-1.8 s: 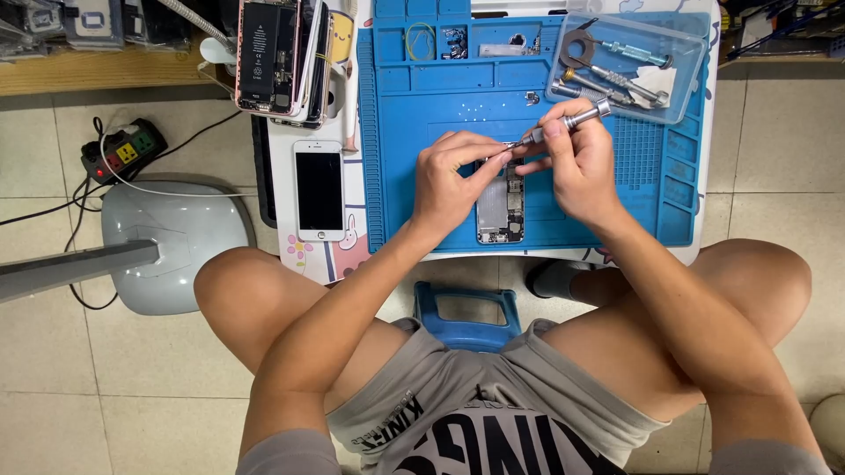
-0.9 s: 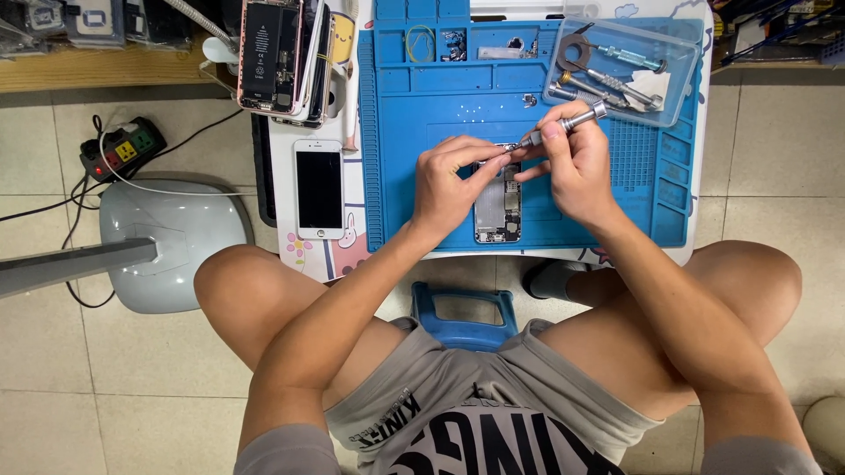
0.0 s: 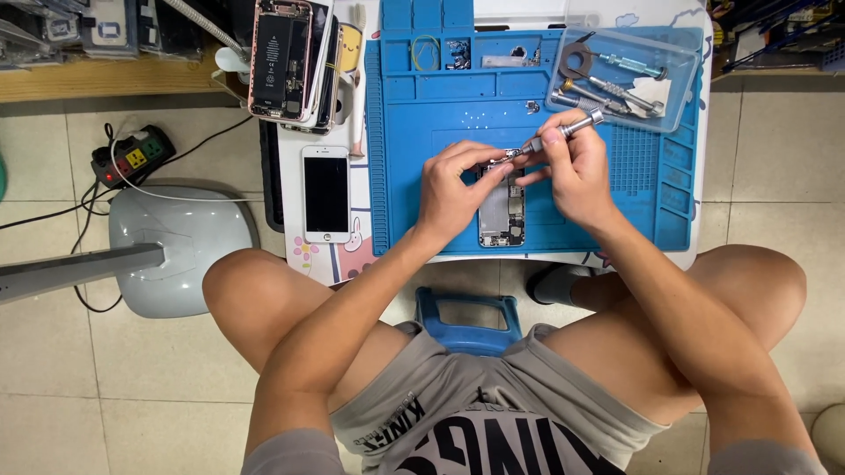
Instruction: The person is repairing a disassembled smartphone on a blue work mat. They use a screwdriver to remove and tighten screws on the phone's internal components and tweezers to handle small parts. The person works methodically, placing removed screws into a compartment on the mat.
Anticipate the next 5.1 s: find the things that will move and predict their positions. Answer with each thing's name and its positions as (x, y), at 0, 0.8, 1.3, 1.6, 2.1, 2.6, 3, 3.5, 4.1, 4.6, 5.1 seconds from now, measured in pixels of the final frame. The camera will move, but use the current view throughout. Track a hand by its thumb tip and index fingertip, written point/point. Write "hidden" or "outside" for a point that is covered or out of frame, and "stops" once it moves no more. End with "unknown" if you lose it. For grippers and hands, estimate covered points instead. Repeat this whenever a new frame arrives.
silver screwdriver with grey grip: (557, 133) (559, 129) (542, 139) (539, 141) (536, 145) (532, 146) (528, 147) (517, 143) hidden hidden hidden
left hand: (505, 165)/(507, 154) (503, 191)/(496, 165) stops
right hand: (550, 130)/(541, 134) (535, 128)/(535, 131) (521, 138)/(524, 138) (519, 145)/(521, 141) (517, 149)/(518, 142) (515, 149)/(516, 143) (514, 149)/(512, 144) (503, 143)/(504, 127) (513, 130)/(520, 136) (508, 130)/(522, 136) (501, 135)/(522, 141)

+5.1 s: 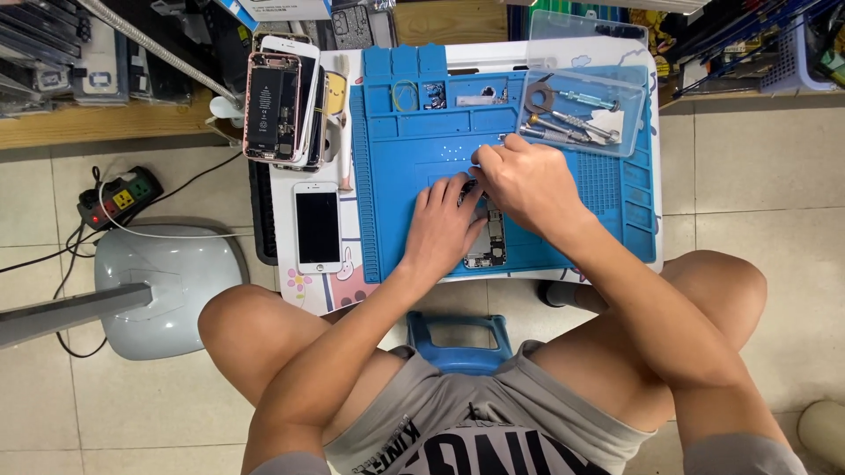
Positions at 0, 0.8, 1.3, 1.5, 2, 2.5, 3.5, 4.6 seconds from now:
silver screwdriver with grey grip: hidden hidden (528, 164) (612, 115) (587, 113) (581, 123) stops
silver screwdriver with dimpled grip: (586, 127) (586, 127) (586, 127) hidden hidden hidden (621, 138) (661, 136)
left hand: (484, 219)/(477, 192) (484, 218)/(479, 192) (484, 220)/(483, 188) (485, 218)/(483, 183) (488, 219)/(477, 187) (488, 218)/(476, 188) (481, 192)/(477, 177) (494, 152)/(490, 139)
right hand: (477, 167)/(496, 172) (481, 172)/(496, 168) (510, 164)/(516, 146) (585, 106)/(599, 104) (581, 113)/(580, 104) (605, 105)/(599, 104) (599, 135)/(600, 140) (615, 123)/(604, 127)

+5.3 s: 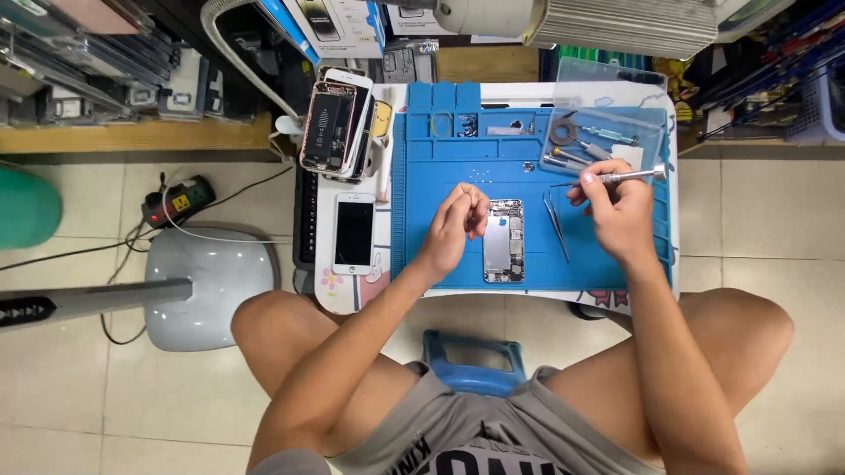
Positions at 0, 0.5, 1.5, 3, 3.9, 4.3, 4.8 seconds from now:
silver screwdriver with dimpled grip: (621, 177) (749, 246) (575, 193) (572, 198) (577, 195) (584, 176) (538, 191)
left hand: (469, 197)/(477, 208) (469, 199)/(479, 211) (492, 194)/(507, 199) (496, 195)/(508, 195) (498, 198)/(512, 192) (505, 225)/(501, 197) (501, 241)/(497, 209)
right hand: (584, 174)/(581, 180) (680, 209)/(675, 215) (527, 191)/(530, 190) (531, 195)/(531, 195) (534, 190)/(535, 191) (549, 175)/(550, 184) (518, 196)/(520, 199)

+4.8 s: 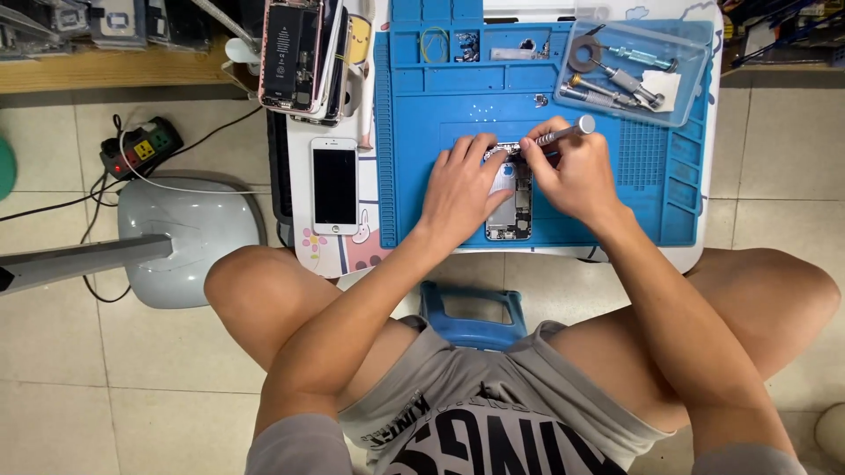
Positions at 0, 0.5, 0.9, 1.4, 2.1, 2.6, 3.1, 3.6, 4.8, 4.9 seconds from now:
silver screwdriver with dimpled grip: (554, 135) (552, 135) (548, 135) (545, 130) (541, 123) (548, 124) (573, 121) (587, 115) (632, 119) (629, 123)
left hand: (506, 194)/(502, 156) (506, 193)/(502, 156) (506, 193)/(501, 154) (508, 192)/(508, 165) (506, 197)/(510, 165) (507, 197)/(511, 163) (516, 165)/(517, 140) (521, 160)/(521, 151) (521, 153)/(525, 141) (525, 155)/(530, 143)
right hand: (528, 140)/(531, 143) (525, 144)/(530, 145) (523, 144)/(530, 146) (520, 141)/(520, 128) (529, 129)/(540, 91) (534, 134)/(550, 90) (566, 120)/(609, 70) (579, 114)/(627, 64) (574, 123)/(582, 117) (572, 128)/(578, 126)

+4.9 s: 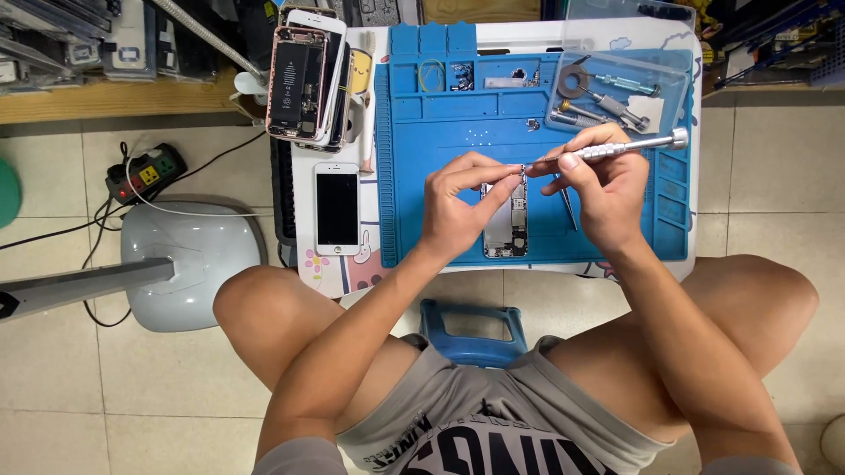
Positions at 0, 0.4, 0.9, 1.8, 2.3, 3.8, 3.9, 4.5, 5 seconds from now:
silver screwdriver with dimpled grip: (615, 148) (604, 160) (606, 162) (604, 157) (606, 159) (603, 159) (604, 157) (548, 156) (543, 159)
left hand: (519, 178)/(523, 167) (523, 182)/(527, 171) (520, 184)/(521, 181) (520, 188)/(523, 173) (518, 187)/(521, 182) (521, 188)/(518, 174) (522, 191)/(514, 168) (505, 218)/(500, 180) (504, 217)/(499, 179)
right hand: (562, 152)/(568, 150) (551, 164)/(555, 166) (554, 166)/(556, 170) (554, 164)/(555, 168) (556, 164)/(558, 168) (550, 164)/(554, 168) (551, 161)/(554, 166) (520, 163)/(524, 164) (518, 170)/(522, 168)

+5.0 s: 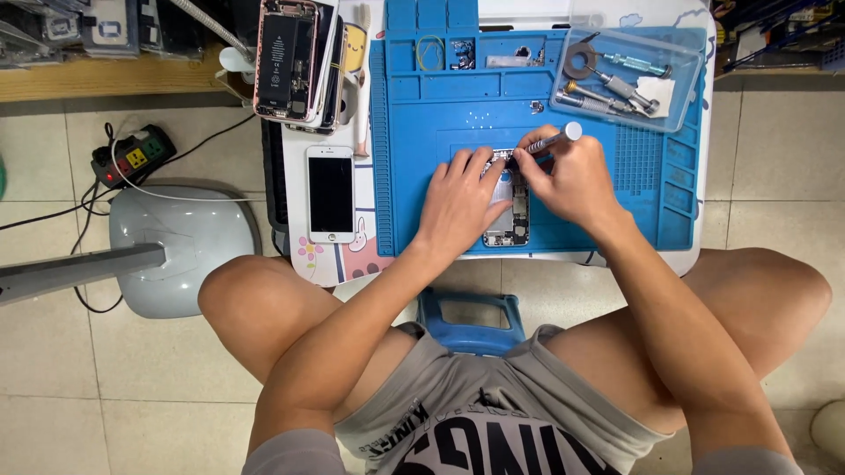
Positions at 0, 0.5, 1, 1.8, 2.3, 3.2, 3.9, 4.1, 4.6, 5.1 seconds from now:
silver screwdriver with dimpled grip: (547, 142) (544, 141) (541, 136) (550, 130) (589, 118) (597, 125) (546, 139) (544, 140) stops
left hand: (504, 204)/(500, 164) (505, 205)/(500, 164) (505, 205)/(502, 166) (508, 205)/(504, 172) (522, 162)/(519, 145) (519, 160)/(521, 151) (510, 190)/(499, 165) (509, 190)/(500, 164) (508, 190)/(501, 167) (510, 190)/(502, 173)
right hand: (521, 155)/(525, 152) (518, 153)/(523, 150) (515, 152)/(519, 149) (524, 142)/(522, 141) (548, 125)/(545, 128) (550, 133)/(549, 136) (519, 150)/(523, 148) stops

